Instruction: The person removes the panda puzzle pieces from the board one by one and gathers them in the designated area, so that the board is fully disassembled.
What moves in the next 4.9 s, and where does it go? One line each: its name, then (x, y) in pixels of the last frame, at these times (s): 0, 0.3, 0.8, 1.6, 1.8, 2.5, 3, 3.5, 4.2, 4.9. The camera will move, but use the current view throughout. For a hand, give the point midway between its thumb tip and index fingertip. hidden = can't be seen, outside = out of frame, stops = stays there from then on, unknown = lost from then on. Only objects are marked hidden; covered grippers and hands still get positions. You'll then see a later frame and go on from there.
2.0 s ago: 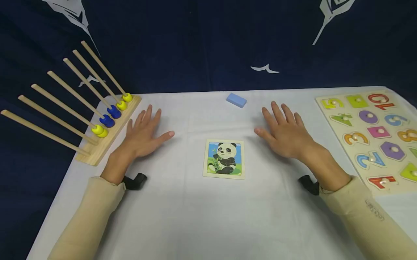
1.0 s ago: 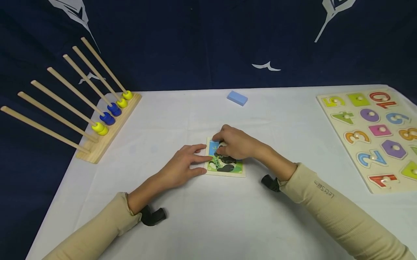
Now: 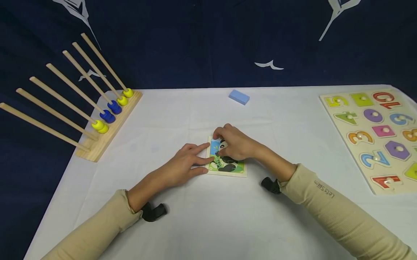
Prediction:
blue sky corner puzzle piece: (216, 145) (216, 144) (215, 143) (216, 144) (215, 143) (216, 142) (226, 140) (249, 140) (256, 144) (256, 143)
right hand: (220, 147) (220, 146) (220, 147) (220, 145) (220, 144) (220, 142) (232, 140) (255, 140) (262, 144) (260, 145)

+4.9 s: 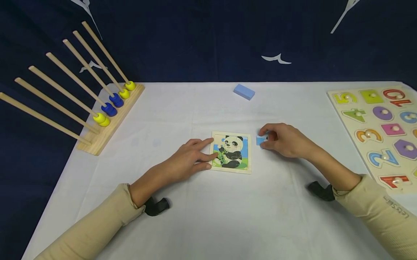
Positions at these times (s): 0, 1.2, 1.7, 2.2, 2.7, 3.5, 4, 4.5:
right hand: (266, 142) (236, 144) (231, 145) (231, 146) (231, 145) (233, 144) stops

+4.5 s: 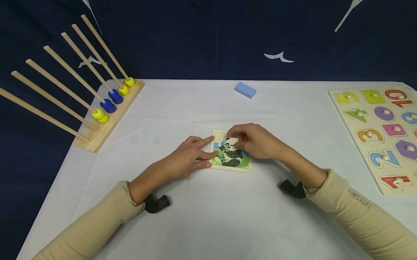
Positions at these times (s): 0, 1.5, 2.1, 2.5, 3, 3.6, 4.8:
panda face puzzle piece: (231, 142) (260, 137) (275, 138) (278, 140) (277, 140) (276, 140) hidden
right hand: (236, 142) (265, 136) (281, 136) (284, 139) (282, 141) (282, 140) (244, 147)

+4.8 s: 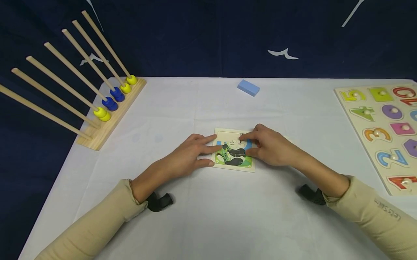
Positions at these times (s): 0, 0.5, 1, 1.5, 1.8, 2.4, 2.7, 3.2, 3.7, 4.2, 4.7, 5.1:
panda ear and sky corner puzzle piece: (246, 142) (246, 141) (246, 141) (246, 141) (246, 139) (247, 139) (247, 139) (245, 136) (247, 136) (256, 135) (272, 139) (289, 140)
right hand: (247, 146) (249, 147) (249, 147) (248, 148) (248, 144) (249, 144) (250, 141) (251, 135) (251, 136) (260, 135) (277, 138) (294, 139)

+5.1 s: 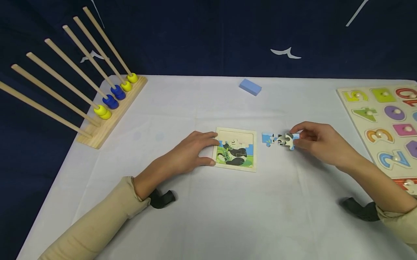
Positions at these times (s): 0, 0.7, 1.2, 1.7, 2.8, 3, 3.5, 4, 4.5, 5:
panda ear and sky corner puzzle piece: (291, 140) (301, 142) (300, 142) (299, 141) (302, 143) stops
right hand: (296, 139) (304, 141) (303, 142) (301, 139) (233, 148) stops

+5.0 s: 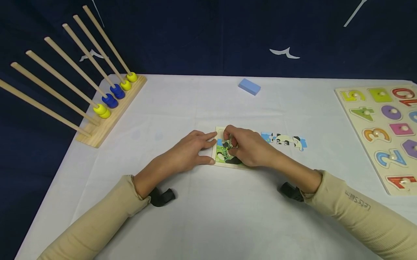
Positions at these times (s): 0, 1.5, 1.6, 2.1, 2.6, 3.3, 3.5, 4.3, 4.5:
bamboo and paw edge puzzle piece: (223, 145) (233, 145) (237, 145) (252, 149) (264, 152) stops
right hand: (232, 147) (243, 147) (246, 148) (261, 151) (274, 154) (276, 154) (276, 154) (276, 156) (274, 152)

